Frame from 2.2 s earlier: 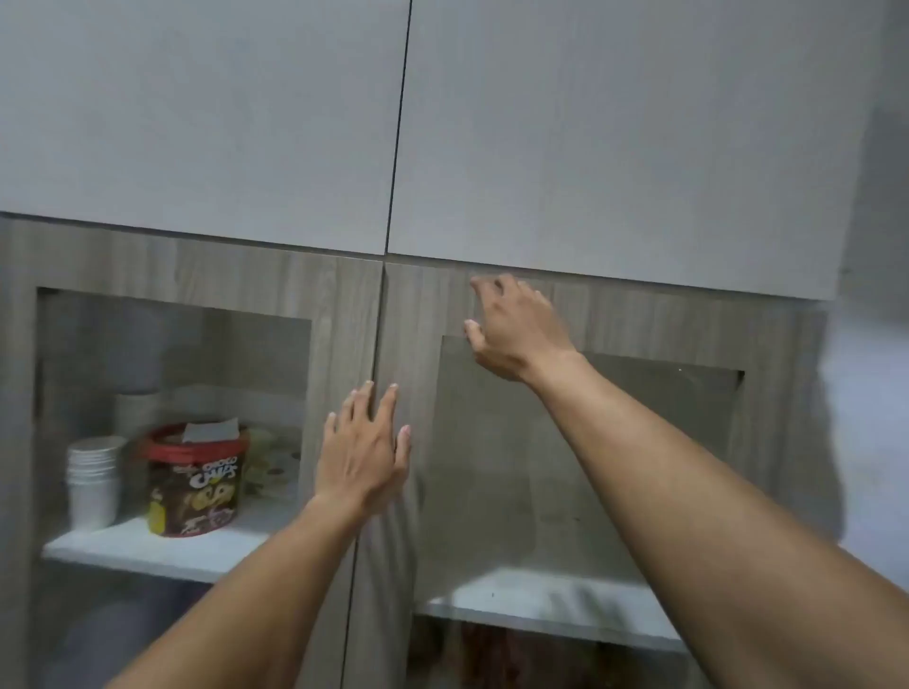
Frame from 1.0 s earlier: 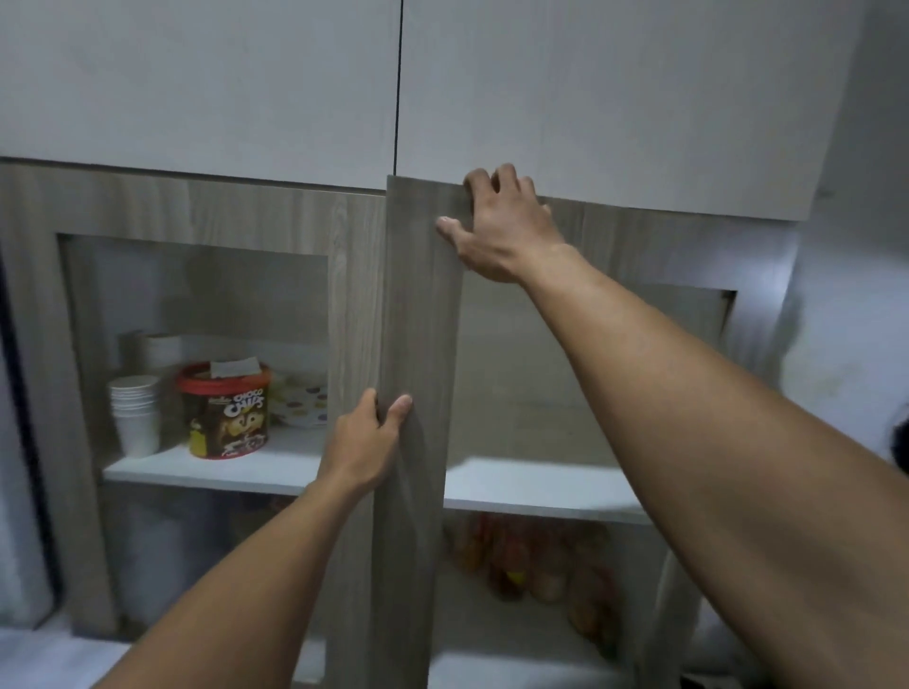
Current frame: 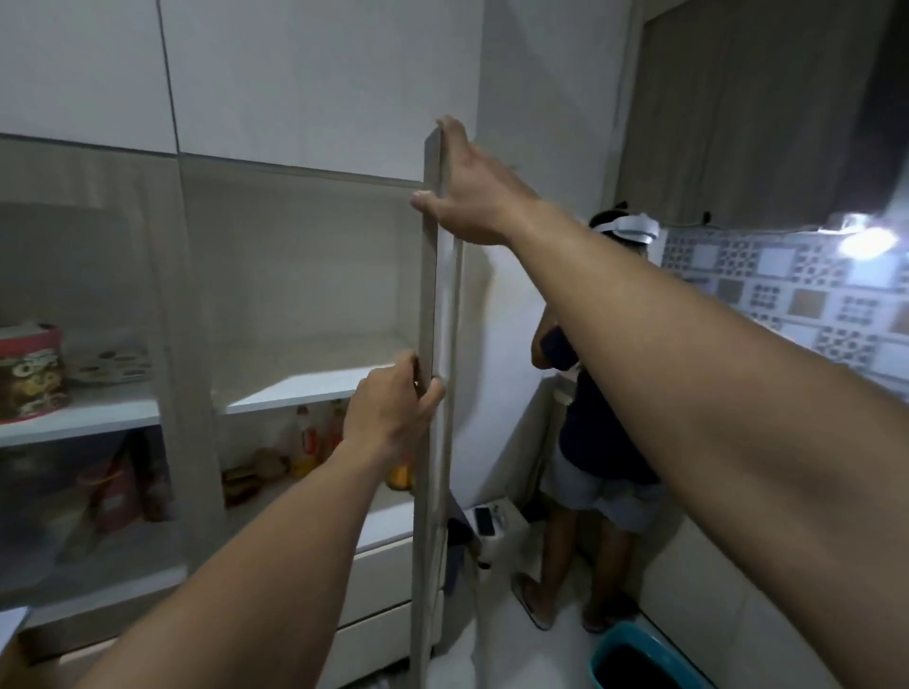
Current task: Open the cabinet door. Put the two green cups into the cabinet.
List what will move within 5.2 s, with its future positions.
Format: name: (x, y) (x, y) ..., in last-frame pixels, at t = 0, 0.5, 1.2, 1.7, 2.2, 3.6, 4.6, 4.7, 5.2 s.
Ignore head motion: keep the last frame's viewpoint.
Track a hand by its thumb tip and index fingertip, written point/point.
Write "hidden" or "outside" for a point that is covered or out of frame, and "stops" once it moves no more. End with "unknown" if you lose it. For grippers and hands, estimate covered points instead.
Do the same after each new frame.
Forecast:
wood-framed glass cabinet door: (438, 426) (510, 432) (529, 415) (541, 415) (545, 373) stops
left hand: (438, 374)/(420, 379) (635, 384)/(592, 305) (724, 364)/(685, 298) (637, 317)/(617, 281) (416, 319)/(392, 282) outside outside outside outside
right hand: (416, 194)/(445, 117) (641, 215)/(645, 163) (737, 242)/(739, 189) (666, 247)/(665, 199) (450, 291)/(450, 249) outside outside outside outside

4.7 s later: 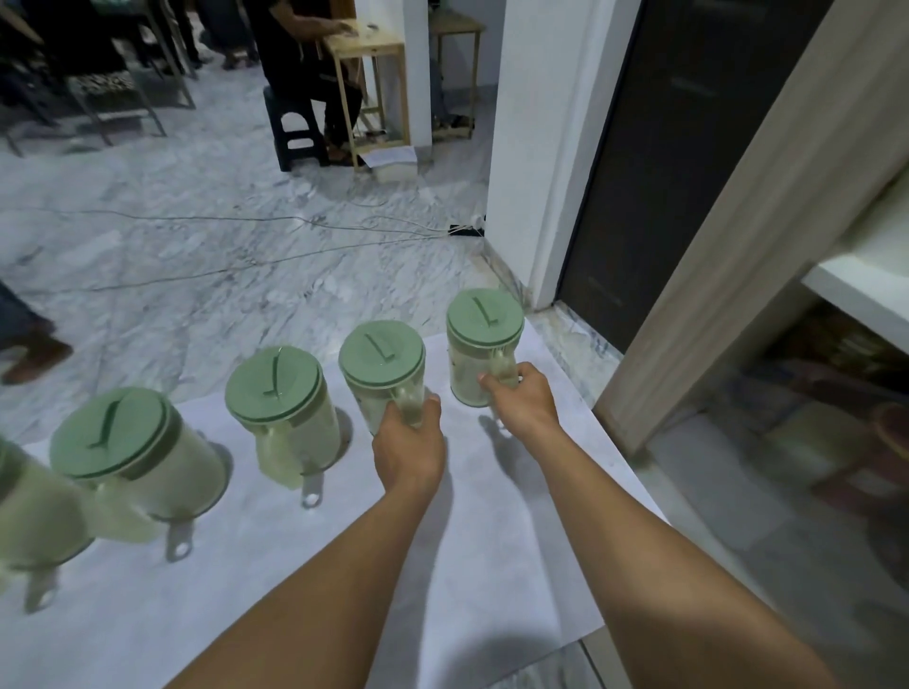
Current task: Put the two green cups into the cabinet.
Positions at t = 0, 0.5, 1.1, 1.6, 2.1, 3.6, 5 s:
green lidded cup: (483, 345) (489, 353) (594, 437) hidden hidden hidden hidden
green lidded cup: (385, 375) (398, 360) (399, 389) hidden hidden hidden hidden
left hand: (427, 393)/(416, 403) (421, 395)/(422, 402) (420, 431)/(418, 453) unknown
right hand: (484, 374)/(497, 374) (488, 370)/(495, 371) (584, 439)/(587, 459) unknown

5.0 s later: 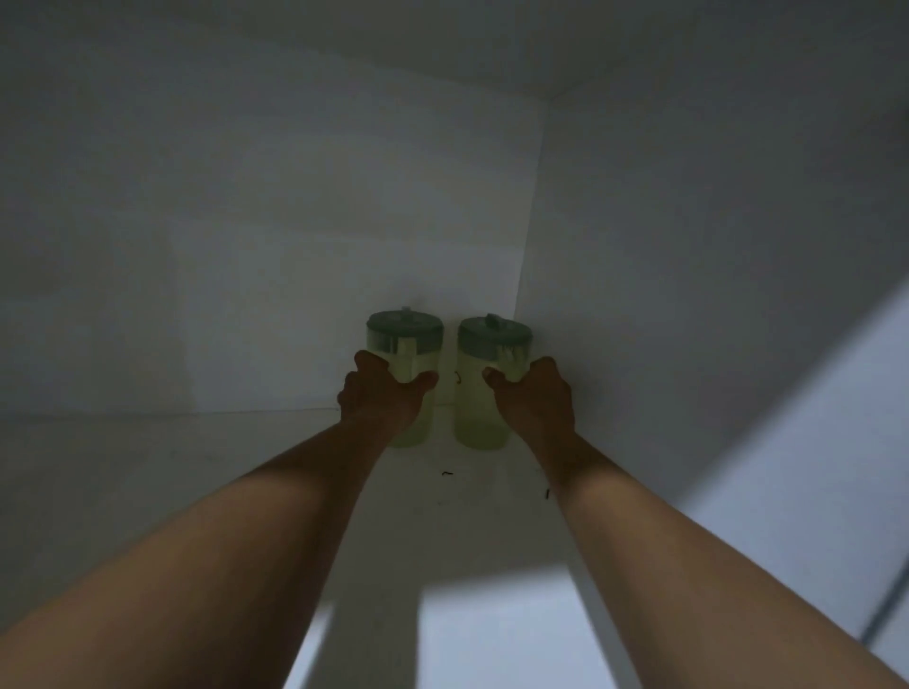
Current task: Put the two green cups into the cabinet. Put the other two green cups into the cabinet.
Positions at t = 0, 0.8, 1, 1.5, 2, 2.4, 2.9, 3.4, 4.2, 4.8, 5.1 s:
left hand: (436, 371)/(378, 366) (377, 359)/(294, 273) unknown
right hand: (488, 366)/(527, 370) (491, 368)/(544, 364) (387, 418)/(525, 388) unknown

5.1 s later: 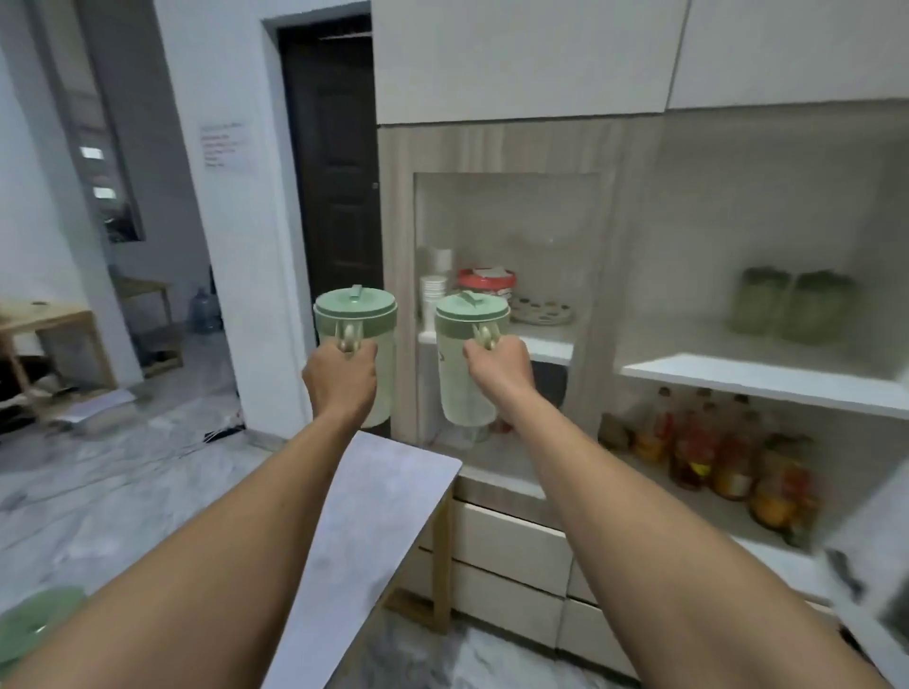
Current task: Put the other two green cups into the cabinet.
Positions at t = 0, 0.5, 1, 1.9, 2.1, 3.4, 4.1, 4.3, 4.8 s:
green lidded cup: (470, 358) (745, 330) outside (793, 302) (770, 301) (724, 292) stops
green lidded cup: (357, 354) (609, 323) (765, 306) (706, 289) (693, 290) (670, 291) stops
left hand: (364, 345)/(368, 361) (627, 303)/(626, 327) (803, 282)/(793, 302) (721, 277)/(720, 284) (709, 278)/(705, 284) (698, 281)/(668, 285) (750, 254)/(713, 233) (747, 248)/(718, 226) (617, 281)/(579, 256)
right hand: (468, 346)/(468, 357) (738, 310)/(726, 324) outside/(905, 327) (795, 285)/(795, 289) (773, 289)/(773, 299) (720, 293)/(734, 294) (770, 261)/(793, 248) (769, 245)/(793, 233) (651, 271)/(674, 235)

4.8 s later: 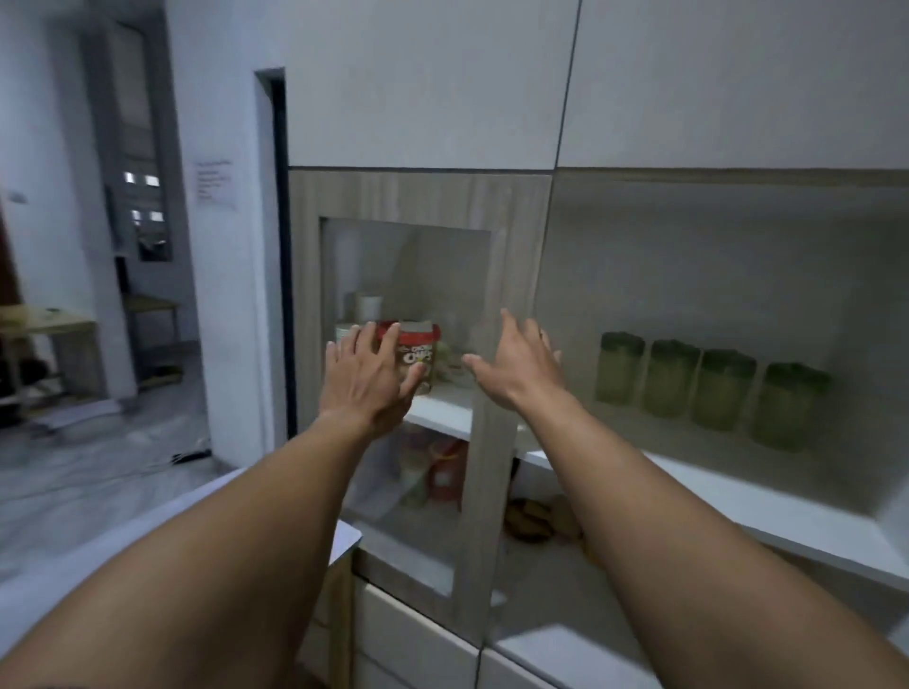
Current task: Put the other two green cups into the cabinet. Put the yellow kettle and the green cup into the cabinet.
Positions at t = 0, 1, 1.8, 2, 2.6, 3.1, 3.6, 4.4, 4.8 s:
green lidded cup: hidden outside outside outside outside outside (98, 473) (695, 497) (709, 411)
yellow plastic kettle: hidden outside outside outside outside outside outside (544, 429) (601, 384)
left hand: (421, 360)/(393, 325) outside outside outside outside outside (85, 385)/(81, 429) (564, 370)/(558, 408) (614, 348)/(608, 372)
right hand: (465, 351)/(509, 310) outside outside outside outside outside (248, 421)/(263, 434) (722, 448)/(720, 463) (743, 400)/(739, 412)

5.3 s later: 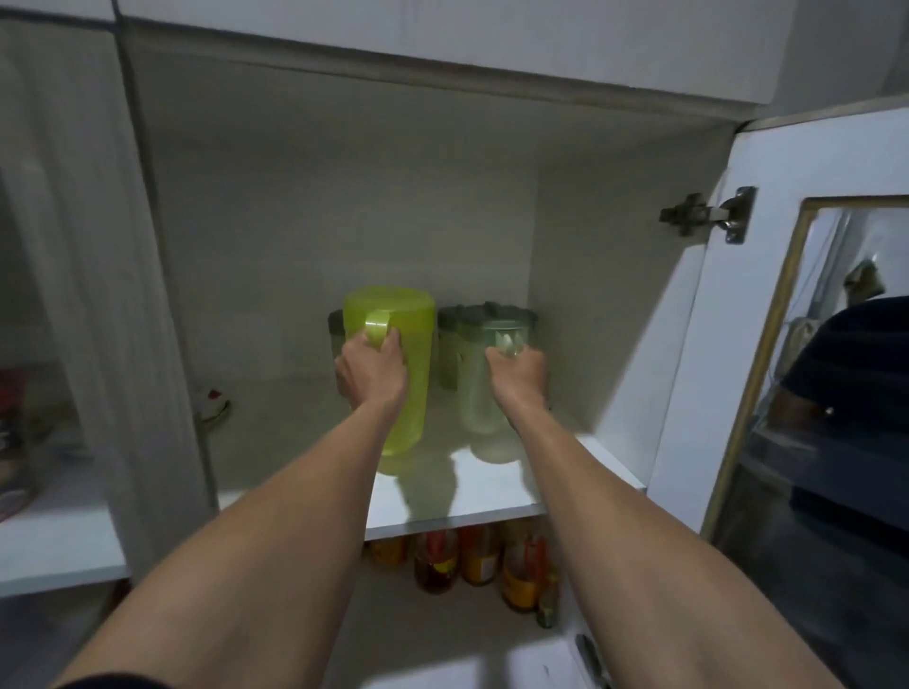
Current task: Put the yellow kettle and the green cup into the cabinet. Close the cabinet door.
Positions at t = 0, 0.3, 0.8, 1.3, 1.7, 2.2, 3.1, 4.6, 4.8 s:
wood-framed glass cabinet door: (802, 448) (802, 448) (802, 448) (802, 448) (802, 448) (802, 448) outside hidden hidden
green lidded cup: (494, 375) (476, 359) (463, 357) (457, 369) stops
yellow plastic kettle: (391, 369) (398, 366) (399, 353) (396, 362) stops
left hand: (392, 326)/(391, 355) (395, 330)/(397, 355) (396, 329)/(397, 349) (418, 318)/(377, 318) (453, 300)/(412, 271) (682, 250)/(647, 209) unknown
right hand: (489, 352)/(489, 363) (474, 349)/(476, 362) (457, 361)/(462, 372) (452, 349)/(495, 340) (494, 339)/(533, 314) (766, 286)/(793, 242) unknown

